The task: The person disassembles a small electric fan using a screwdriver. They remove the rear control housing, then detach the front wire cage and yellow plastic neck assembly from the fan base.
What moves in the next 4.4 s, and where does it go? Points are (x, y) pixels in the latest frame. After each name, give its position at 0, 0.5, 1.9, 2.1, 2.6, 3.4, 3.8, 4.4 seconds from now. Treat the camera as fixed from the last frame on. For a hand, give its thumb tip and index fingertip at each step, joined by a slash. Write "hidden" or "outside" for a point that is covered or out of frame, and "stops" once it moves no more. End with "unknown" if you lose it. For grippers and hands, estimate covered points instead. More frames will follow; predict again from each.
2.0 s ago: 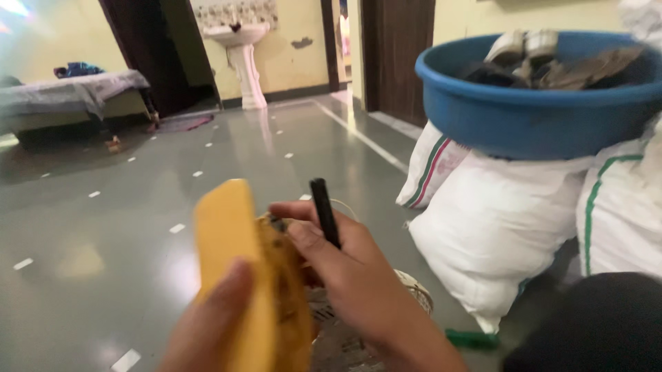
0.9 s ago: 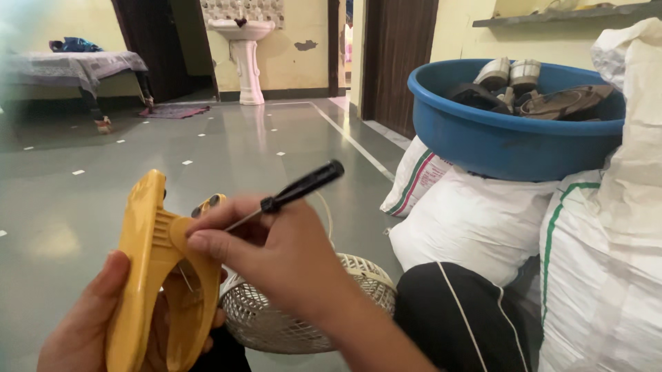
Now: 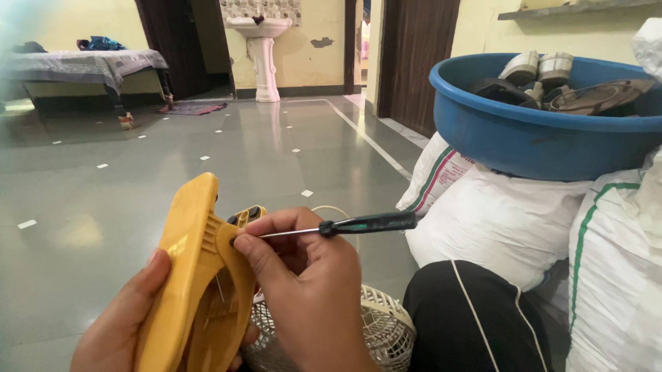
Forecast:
small white fan with yellow clamp: (234, 262) (235, 258) (222, 283) (224, 282) (235, 288) (240, 295) (243, 285) (243, 288)
black-handled screwdriver: (327, 228) (322, 225) (291, 261) (297, 246) (308, 232) (303, 263) (314, 299) (310, 306)
left hand: (154, 258)/(212, 244) (177, 246)/(216, 260) (215, 236)/(230, 236) (211, 237)/(227, 237) (223, 259)/(233, 250) (244, 274)/(242, 257) (208, 266)/(218, 220) (211, 269)/(216, 228)
right hand: (242, 240)/(249, 234) (244, 243)/(261, 235) (245, 274)/(243, 265) (249, 261)/(246, 256) (251, 256)/(253, 249) (326, 280)/(301, 256) (314, 316)/(293, 283) (312, 323)/(294, 295)

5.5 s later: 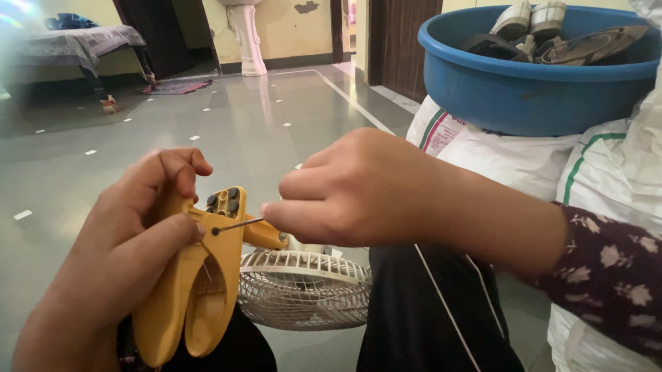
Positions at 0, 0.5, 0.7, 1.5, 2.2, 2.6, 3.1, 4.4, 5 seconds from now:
small white fan with yellow clamp: (225, 246) (227, 259) (228, 262) (234, 258) (236, 247) (238, 251) (244, 265) (251, 270) (260, 259)
black-handled screwdriver: (257, 220) (287, 226) (269, 227) (300, 220) (290, 229) (302, 235) (316, 232) (310, 234) (331, 228)
left hand: (192, 229)/(191, 198) (234, 239)/(234, 223) (242, 239)/(239, 227) (238, 227)/(240, 223) (218, 216)/(222, 200) (222, 218)/(239, 217) (262, 245)/(264, 233) (269, 245)/(268, 237) (245, 248)/(259, 229)
right hand: (292, 226)/(279, 211) (276, 236)/(283, 233) (278, 232)/(291, 234) (310, 241)/(347, 215) (300, 230)/(343, 257) (319, 249)/(358, 225) (329, 227)/(338, 268) (317, 240)/(355, 270) (344, 249)/(360, 227)

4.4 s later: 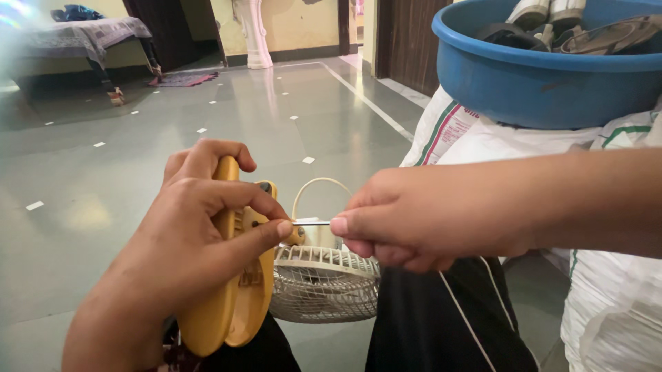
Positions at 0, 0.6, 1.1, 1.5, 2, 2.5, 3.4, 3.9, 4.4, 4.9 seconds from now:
small white fan with yellow clamp: (265, 258) (274, 248) (318, 284) (328, 278) (210, 264) (194, 263) (313, 194) (248, 268) (279, 253) (296, 240)
black-handled screwdriver: (327, 222) (349, 216) (373, 227) (388, 245) (278, 238) (185, 234) (208, 239) (224, 242) (253, 227) (281, 191)
left hand: (284, 233)/(282, 226) (260, 236)/(274, 216) (309, 264)/(304, 244) (311, 261)/(297, 259) (146, 277)/(100, 260) (144, 283)/(102, 273) (179, 242)/(208, 276) (181, 263)/(213, 283) (233, 241)/(242, 254) (276, 247)/(251, 214)
right hand: (334, 229)/(372, 261) (362, 239)/(380, 216) (344, 243)/(357, 228) (402, 220)/(392, 235) (314, 203)/(298, 218) (196, 195)/(206, 215) (123, 164)/(96, 183) (223, 64)/(211, 128) (175, 32)/(243, 152) (256, 90)/(260, 143)

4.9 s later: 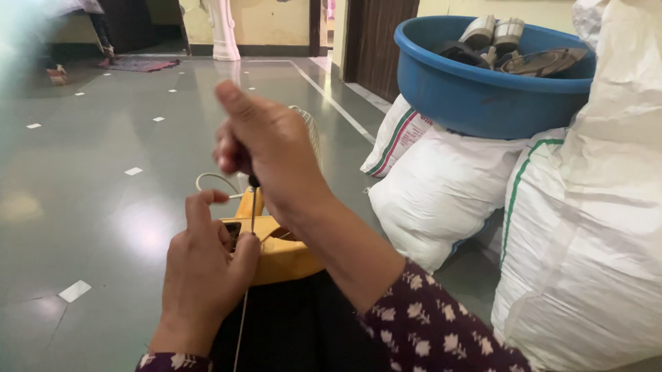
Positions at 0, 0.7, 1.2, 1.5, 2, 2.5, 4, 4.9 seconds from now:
small white fan with yellow clamp: (263, 229) (259, 239) (250, 265) (270, 242) (323, 249) (286, 247) (287, 272) (257, 215)
black-handled screwdriver: (253, 182) (256, 184) (263, 200) (268, 211) (265, 217) (263, 224) hidden (265, 151)
left hand: (244, 235)/(221, 205) (279, 259)/(256, 216) (274, 262)/(264, 235) (279, 255)/(272, 228) (277, 262)/(275, 248) (271, 247)/(278, 232) (277, 245)/(272, 232) (268, 239)/(271, 230)
right hand: (236, 92)/(236, 139) (255, 114)/(250, 136) (206, 118)/(224, 174) (254, 89)/(268, 144) (243, 108)/(247, 179) (222, 112)/(270, 176) (199, 108)/(245, 173) (232, 146)/(260, 149)

